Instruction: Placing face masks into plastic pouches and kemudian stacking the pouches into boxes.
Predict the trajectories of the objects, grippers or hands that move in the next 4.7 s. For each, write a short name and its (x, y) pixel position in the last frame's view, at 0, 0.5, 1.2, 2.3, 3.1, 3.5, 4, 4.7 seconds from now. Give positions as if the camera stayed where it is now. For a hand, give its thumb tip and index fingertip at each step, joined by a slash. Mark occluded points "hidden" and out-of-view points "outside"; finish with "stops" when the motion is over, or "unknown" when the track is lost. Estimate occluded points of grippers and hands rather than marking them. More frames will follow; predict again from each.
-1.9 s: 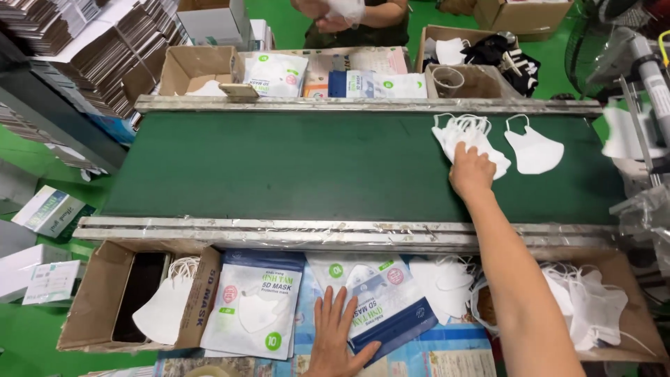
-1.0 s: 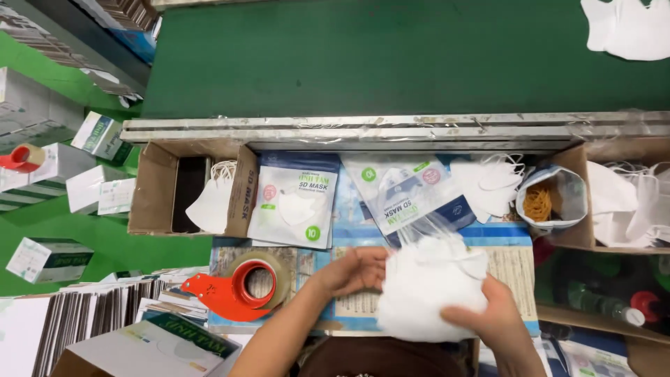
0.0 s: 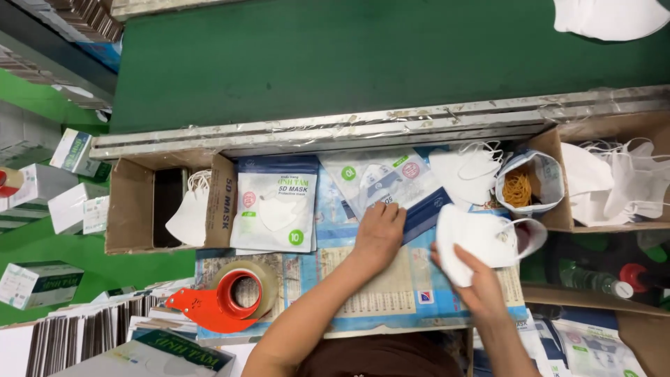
stack of white face masks: (479, 241) (471, 247) (466, 254) hidden hidden hidden hidden hidden
white and blue plastic mask pouch: (403, 194) (397, 193) (387, 208) (417, 290) (273, 198) (279, 209) (270, 214) (270, 214)
stack of white face masks: (609, 16) (609, 16) (609, 16) (609, 16) (609, 16) (494, 3) (403, 212) (410, 291)
left hand: (401, 230)/(405, 215) (407, 226)/(405, 223) (407, 255)/(403, 245) (415, 279)/(417, 270) (265, 178)/(238, 164) (264, 191)/(252, 173) (389, 228)/(391, 207) (390, 332)/(406, 292)
right hand: (458, 249)/(444, 244) (444, 252)/(445, 234) (428, 254)/(419, 243) (429, 287)/(428, 273) (387, 156)/(399, 119) (460, 43)/(487, 4) (419, 242)/(423, 193) (426, 312)/(430, 272)

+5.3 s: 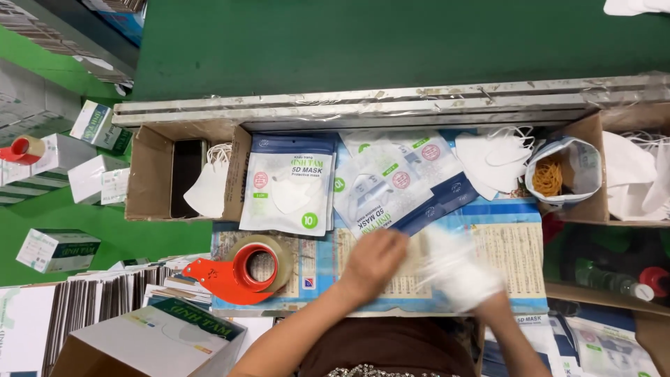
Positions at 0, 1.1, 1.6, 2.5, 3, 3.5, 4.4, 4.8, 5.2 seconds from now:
stack of white face masks: (459, 270) (472, 264) (477, 305) hidden hidden hidden hidden hidden hidden
white and blue plastic mask pouch: (385, 199) (403, 200) (428, 268) (440, 306) (440, 304) (456, 282) (285, 191) stops
left hand: (405, 257)/(410, 244) (426, 249)/(424, 243) (458, 312)/(454, 296) (465, 310)/(458, 296) (455, 293)/(456, 282) (434, 267)/(427, 239) (313, 183)/(294, 169) (422, 237)/(402, 178) (419, 232)/(403, 175)
right hand: (449, 274)/(445, 255) (444, 263)/(441, 246) (437, 298)/(439, 262) (440, 290)/(444, 252) (458, 296)/(459, 279) (520, 291)/(518, 290) (461, 222)/(465, 207) (435, 72)/(452, 52) (433, 73)/(451, 55)

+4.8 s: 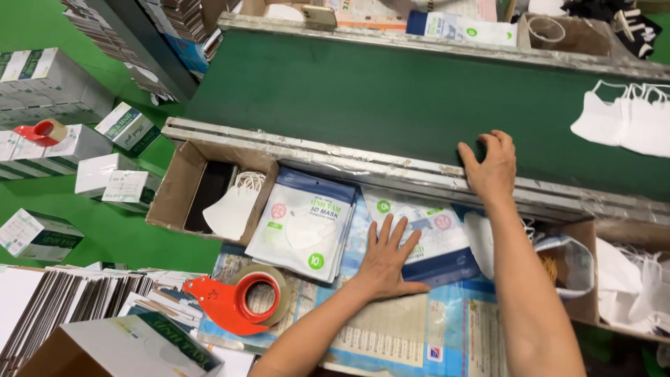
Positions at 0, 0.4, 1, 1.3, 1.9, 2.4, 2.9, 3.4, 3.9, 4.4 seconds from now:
stack of white face masks: (625, 121) (625, 121) (625, 121) (625, 121) (625, 121) (625, 121) (625, 121) (560, 102) (464, 196) (425, 307)
left hand: (425, 293)/(416, 232) (421, 288)/(416, 229) (417, 280)/(405, 226) (390, 242)/(373, 212) (382, 233)/(368, 211) (380, 233)/(367, 211) (381, 231)/(367, 211) (375, 228)/(365, 209) (386, 233)/(371, 210) (366, 261)/(409, 281)
right hand: (465, 145)/(482, 133) (461, 146)/(479, 134) (461, 146)/(484, 130) (458, 148)/(481, 130) (459, 148)/(484, 128) (458, 149)/(482, 128) (447, 149)/(470, 118) (513, 112)/(558, 87) (499, 209)/(505, 183) (459, 317)/(464, 288)

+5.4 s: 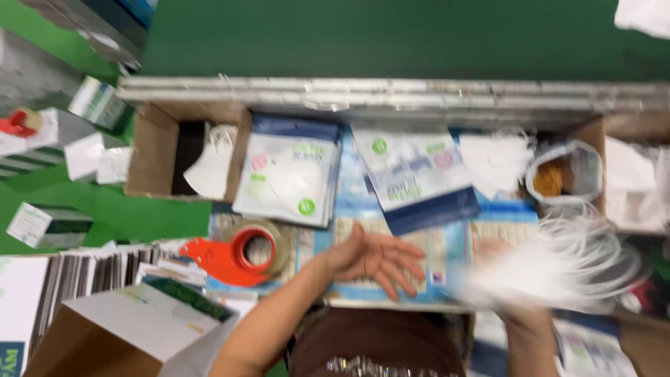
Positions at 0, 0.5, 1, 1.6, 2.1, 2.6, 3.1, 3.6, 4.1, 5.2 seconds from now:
stack of white face masks: (539, 270) (429, 262) (433, 300) (514, 241) (499, 243) (479, 223) (490, 235) (464, 262) (500, 262) hidden
white and blue plastic mask pouch: (417, 181) (417, 181) (417, 181) (421, 186) (419, 181) (413, 188) (413, 177) (410, 191) (448, 227) (459, 317)
left hand: (397, 276)/(419, 266) (422, 291)/(424, 264) (422, 306)/(432, 287) (426, 218)/(431, 204) (427, 219)/(425, 214) (427, 206)/(426, 204) (438, 223)/(442, 212) (456, 239)/(450, 220) (476, 273)/(475, 254) (479, 305)/(467, 298)
right hand: (436, 283)/(447, 255) (433, 288)/(445, 252) (425, 292)/(430, 268) (485, 243)/(476, 231) (464, 245)/(471, 226) (443, 227)/(444, 215) (455, 236)/(459, 221) (447, 255)/(474, 230) (470, 256)/(479, 224) (488, 312)/(492, 293)

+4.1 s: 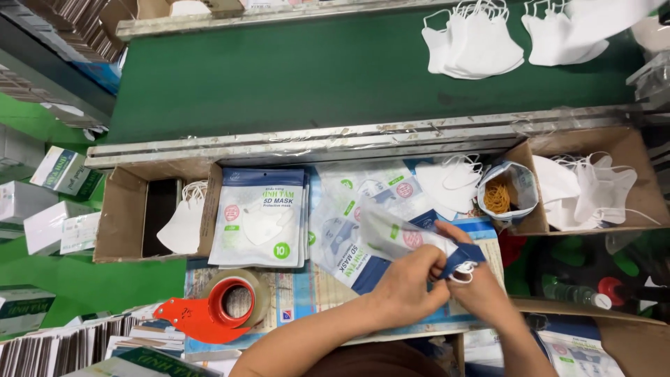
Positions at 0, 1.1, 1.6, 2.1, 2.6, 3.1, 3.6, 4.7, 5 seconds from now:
white and blue plastic mask pouch: (417, 243) (439, 329) (438, 327) (439, 299) (102, 200) (224, 197) (268, 212) stops
white and blue plastic mask pouch: (351, 249) (351, 249) (351, 249) (351, 249) (242, 213) (319, 213) (376, 209) (376, 205) (381, 189)
left hand: (445, 282)/(441, 265) (448, 311)/(437, 306) (435, 327)/(422, 319) (384, 322)/(385, 284) (69, 245)/(72, 221) (198, 208)/(187, 194) (246, 215)/(214, 187) (381, 253)/(354, 205) (359, 233)/(333, 203)
right hand: (440, 268)/(443, 237) (465, 320)/(466, 301) (446, 319)/(446, 312) (500, 300)/(497, 293) (272, 253)/(232, 252) (347, 225)/(337, 224) (425, 229)/(401, 218) (388, 236)/(392, 181) (368, 125)/(379, 70)

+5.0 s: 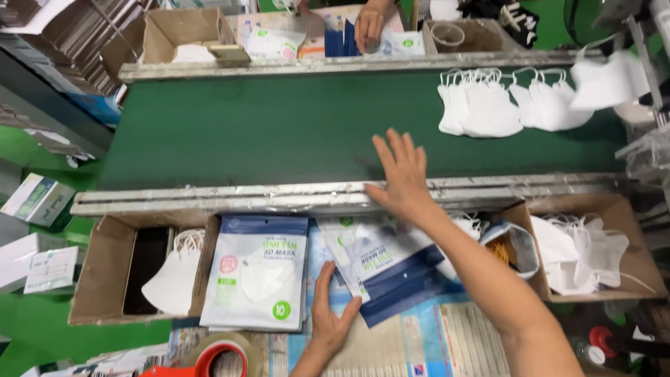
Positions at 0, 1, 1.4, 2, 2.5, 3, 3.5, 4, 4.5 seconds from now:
white and blue plastic mask pouch: (385, 260) (388, 272) (388, 272) (388, 272) (388, 272) (399, 272) (392, 254) (367, 273) (363, 277)
stack of white face masks: (479, 107) (314, 190) (376, 342) outside outside (491, 315) (466, 323) (433, 299) (430, 319)
left hand: (359, 300)/(331, 266) (349, 307)/(328, 278) (373, 345)/(369, 315) outside/(385, 353) outside (414, 298)/(416, 284) (401, 275)/(402, 271) (384, 282)/(384, 284) (394, 312)/(384, 287)
right hand: (370, 188)/(383, 136) (371, 218)/(359, 171) (395, 365)/(392, 318) outside/(416, 362) outside/(413, 352) (448, 326)/(442, 310) (442, 324)/(447, 299) (410, 307)/(411, 288) (408, 325)/(416, 300)

